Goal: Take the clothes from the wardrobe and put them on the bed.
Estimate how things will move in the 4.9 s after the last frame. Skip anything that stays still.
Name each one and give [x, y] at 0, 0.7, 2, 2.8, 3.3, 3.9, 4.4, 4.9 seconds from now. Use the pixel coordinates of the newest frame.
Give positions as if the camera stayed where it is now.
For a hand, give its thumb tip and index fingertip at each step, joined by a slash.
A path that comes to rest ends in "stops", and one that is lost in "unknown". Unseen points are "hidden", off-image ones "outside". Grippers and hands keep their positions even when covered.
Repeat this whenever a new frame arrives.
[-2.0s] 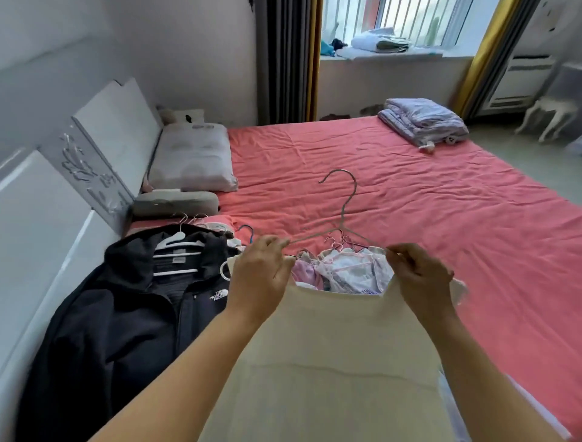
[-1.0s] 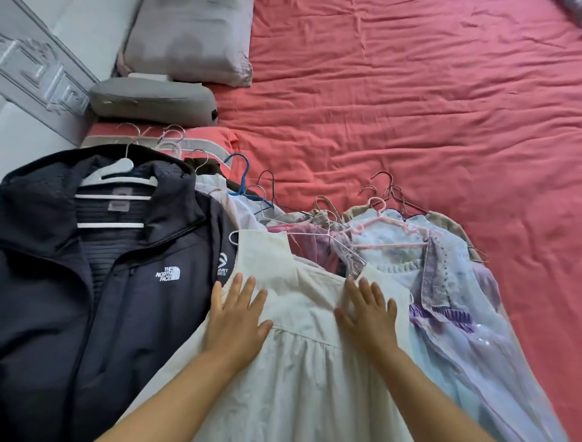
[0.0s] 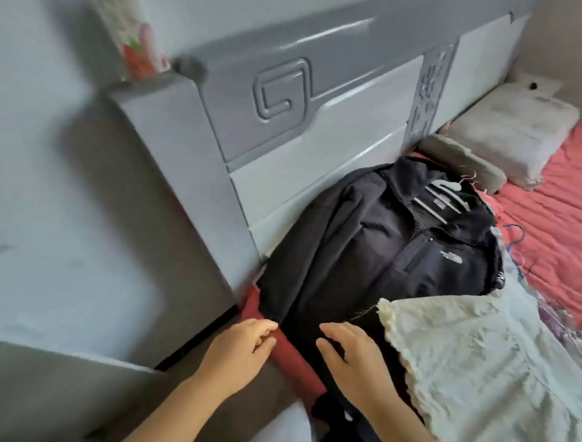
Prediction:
white T-shirt with red lettering on light blue hanger: hidden hidden hidden hidden hidden hidden outside [300, 366]
left hand: [276, 334]/[283, 318] outside unknown
right hand: [316, 335]/[316, 317] outside unknown

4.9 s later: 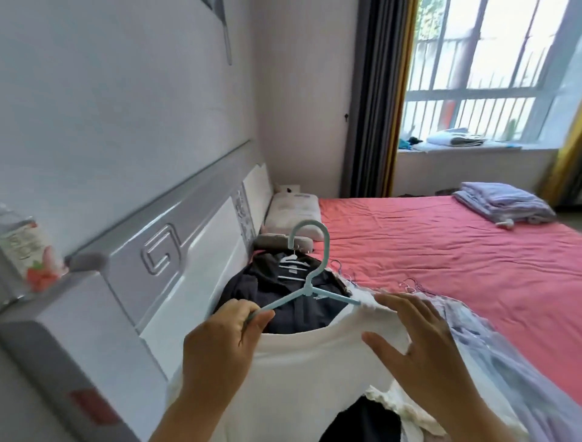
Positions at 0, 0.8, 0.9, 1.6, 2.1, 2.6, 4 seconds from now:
white T-shirt with red lettering on light blue hanger: [305, 378] [400, 293] [395, 301] [378, 332] [390, 332] stops
left hand: [268, 310]/[257, 325] [392, 235]/[386, 234] [386, 248]/[380, 249] [358, 287]/[355, 286] [321, 312]/[316, 309] outside unknown
right hand: [366, 333]/[370, 300] [433, 258]/[429, 250] [428, 270]/[423, 263] [397, 308]/[397, 305] [338, 298]/[332, 299] outside unknown

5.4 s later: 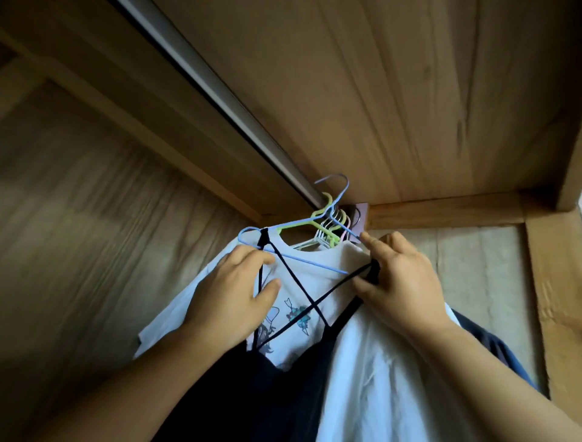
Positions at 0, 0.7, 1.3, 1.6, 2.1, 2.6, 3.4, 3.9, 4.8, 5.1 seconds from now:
left hand: [281, 278]/[274, 259] outside unknown

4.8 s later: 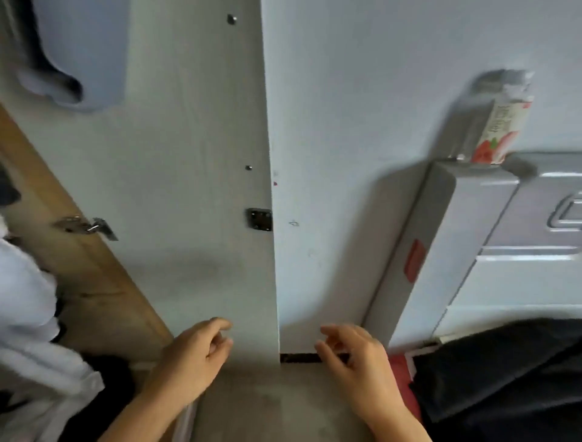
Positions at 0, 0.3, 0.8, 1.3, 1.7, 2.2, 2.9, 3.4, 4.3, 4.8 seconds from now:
white cartoon-print T-shirt on green hanger: hidden outside outside outside outside outside hidden hidden outside [190, 322]
left hand: [231, 338]/[235, 325] [131, 333]/[134, 317] outside outside unknown
right hand: [316, 344]/[314, 333] [197, 306]/[199, 297] outside unknown

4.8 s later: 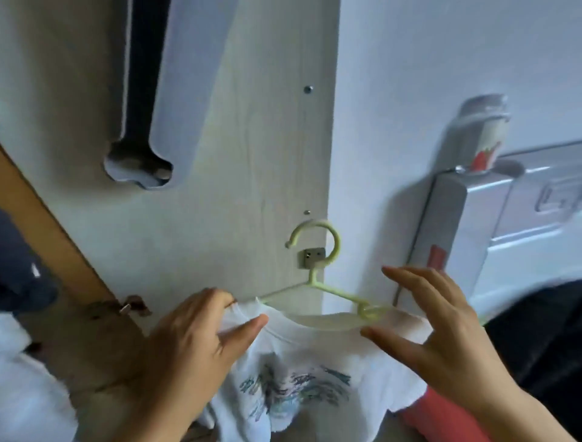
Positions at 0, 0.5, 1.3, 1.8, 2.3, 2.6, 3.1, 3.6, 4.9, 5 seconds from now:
white cartoon-print T-shirt on green hanger: [300, 383] [511, 353] outside outside outside outside outside outside hidden hidden
left hand: [263, 309]/[232, 310] [513, 237]/[469, 232] outside outside outside outside outside [477, 378]/[462, 354] outside unknown
right hand: [364, 329]/[376, 268] outside outside unknown

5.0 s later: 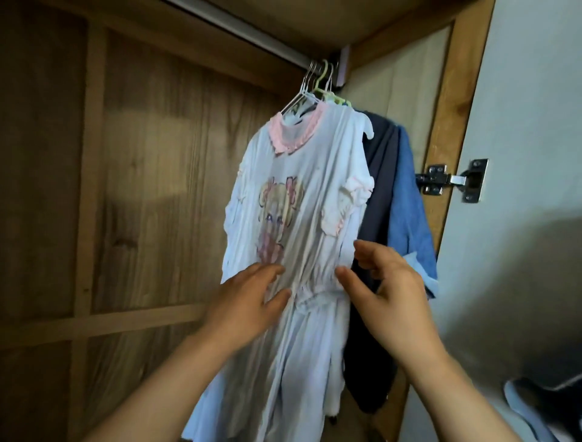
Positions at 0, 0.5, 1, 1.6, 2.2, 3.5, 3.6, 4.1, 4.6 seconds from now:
white top with pink ruffled collar on wire hanger: [284, 223] [284, 223] [298, 186] [290, 178] [288, 182] outside outside hidden hidden
left hand: [296, 287]/[289, 267] [289, 166]/[291, 155] [279, 161]/[293, 149] [273, 152]/[277, 149] [279, 103]/[280, 89] [411, 285]/[418, 289] [475, 359]/[484, 364] unknown
right hand: [336, 268]/[348, 238] [314, 127]/[328, 100] [322, 147]/[337, 118] [326, 141]/[340, 102] [318, 107]/[339, 78] outside unknown

